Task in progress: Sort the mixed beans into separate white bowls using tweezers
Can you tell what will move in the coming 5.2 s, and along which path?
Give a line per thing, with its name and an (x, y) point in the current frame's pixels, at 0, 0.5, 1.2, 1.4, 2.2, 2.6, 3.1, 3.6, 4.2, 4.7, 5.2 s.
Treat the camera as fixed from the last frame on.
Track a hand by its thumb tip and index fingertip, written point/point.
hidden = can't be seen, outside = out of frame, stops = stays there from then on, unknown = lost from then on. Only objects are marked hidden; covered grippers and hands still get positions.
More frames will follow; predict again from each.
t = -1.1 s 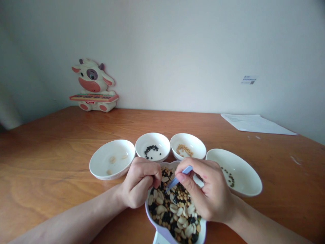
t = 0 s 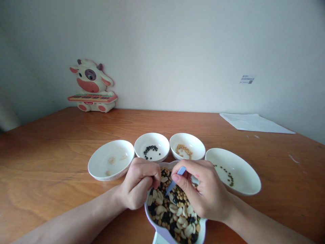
light purple tweezers: (175, 181) (174, 180) (174, 180) (174, 180) (178, 150) (175, 152) (171, 173) (173, 175) (172, 176) (174, 174) (184, 152)
left hand: (154, 176)/(152, 193) (155, 176)/(151, 193) (154, 175)/(151, 194) (154, 175)/(151, 192) (159, 180)/(153, 192) (156, 177)/(152, 194) (155, 177)/(152, 193) (155, 176)/(152, 194) (161, 180)/(154, 192) (161, 182)/(153, 192) (160, 186)/(152, 194)
right hand: (175, 177)/(176, 184) (176, 176)/(175, 183) (176, 177)/(174, 184) (177, 176)/(174, 185) (181, 150)/(177, 150) (178, 152)/(173, 151) (174, 169)/(172, 174) (175, 170)/(176, 176) (174, 171)/(174, 178) (177, 168)/(175, 177) (188, 151)/(184, 152)

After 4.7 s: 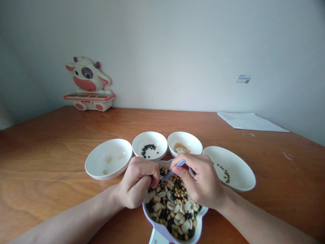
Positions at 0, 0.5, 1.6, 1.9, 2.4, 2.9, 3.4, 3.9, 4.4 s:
light purple tweezers: (172, 171) (182, 150) (170, 169) (174, 165) (175, 164) (178, 158) (175, 151) (179, 160) (170, 168)
black bean: hidden hidden hidden hidden hidden (161, 167) (157, 154) hidden hidden
right hand: (175, 166)/(173, 174) (186, 148)/(181, 150) (172, 164)/(172, 171) (176, 161)/(175, 167) (177, 159)/(176, 166) (181, 154)/(178, 159) (177, 151)/(173, 151) (181, 157)/(178, 161) (173, 162)/(169, 170)

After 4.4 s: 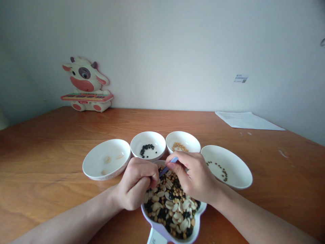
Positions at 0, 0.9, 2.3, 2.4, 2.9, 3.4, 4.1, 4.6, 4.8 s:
light purple tweezers: (168, 167) (173, 151) (167, 165) (168, 165) (168, 165) (170, 162) (170, 152) (173, 155) (172, 160)
right hand: (170, 162)/(167, 169) (177, 150)/(172, 150) (169, 161)/(167, 168) (170, 161)/(167, 167) (170, 160)/(168, 167) (173, 158)/(170, 166) (173, 152)/(168, 153) (178, 154)/(173, 155) (175, 158)/(172, 162)

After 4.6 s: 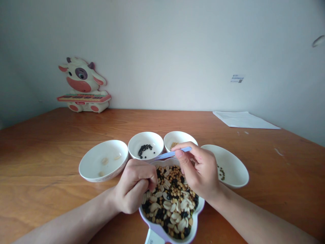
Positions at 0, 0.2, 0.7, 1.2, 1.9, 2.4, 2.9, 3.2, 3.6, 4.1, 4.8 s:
light purple tweezers: (172, 154) (171, 159) (167, 165) (169, 164) (176, 160) (174, 163) (171, 165) (170, 166) (173, 163) (172, 151) (171, 159)
left hand: (150, 177)/(147, 195) (151, 177)/(148, 194) (152, 176)/(148, 194) (158, 179)/(153, 195) (151, 164)/(162, 197) (154, 167)/(161, 196) (156, 168)/(162, 197) (156, 167)/(161, 196) (155, 168)/(161, 196) stops
right hand: (176, 153)/(172, 154) (174, 157)/(171, 161) (169, 161)/(168, 167) (171, 160)/(169, 166) (178, 157)/(176, 163) (175, 158)/(175, 166) (173, 161)/(173, 167) (172, 162)/(172, 169) (176, 159)/(173, 166) (176, 150)/(170, 150) (173, 157)/(171, 162)

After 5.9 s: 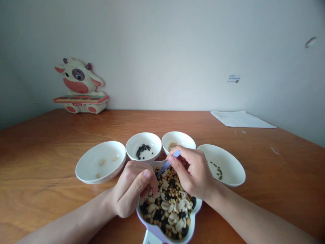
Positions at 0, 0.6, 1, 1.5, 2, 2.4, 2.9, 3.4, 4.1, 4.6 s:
light purple tweezers: (168, 163) (164, 167) (164, 171) (167, 173) (168, 173) (167, 176) (167, 176) (167, 175) (173, 174) (171, 177)
right hand: (170, 158)/(169, 166) (164, 164)/(163, 171) (164, 168)/(162, 174) (168, 170)/(166, 176) (169, 170)/(169, 177) (168, 173)/(169, 179) (170, 172)/(170, 178) (168, 172)/(170, 178) (174, 166)/(177, 176) (171, 171)/(175, 179)

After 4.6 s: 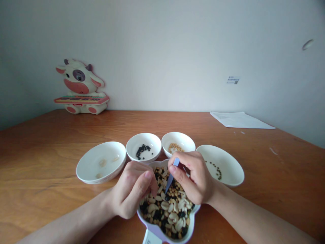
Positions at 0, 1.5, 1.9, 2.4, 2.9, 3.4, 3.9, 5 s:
light purple tweezers: (172, 176) (172, 172) (174, 176) (173, 176) (171, 175) (166, 169) stops
left hand: (151, 174)/(156, 200) (152, 175)/(156, 200) (151, 175)/(155, 201) (151, 176)/(155, 201) (157, 178)/(155, 202) stops
right hand: (172, 170)/(175, 177) (173, 167)/(175, 175) (173, 170)/(177, 178) (172, 171)/(176, 179) (171, 168)/(174, 177) (168, 166)/(167, 173) (167, 167)/(167, 173) (169, 164)/(169, 171)

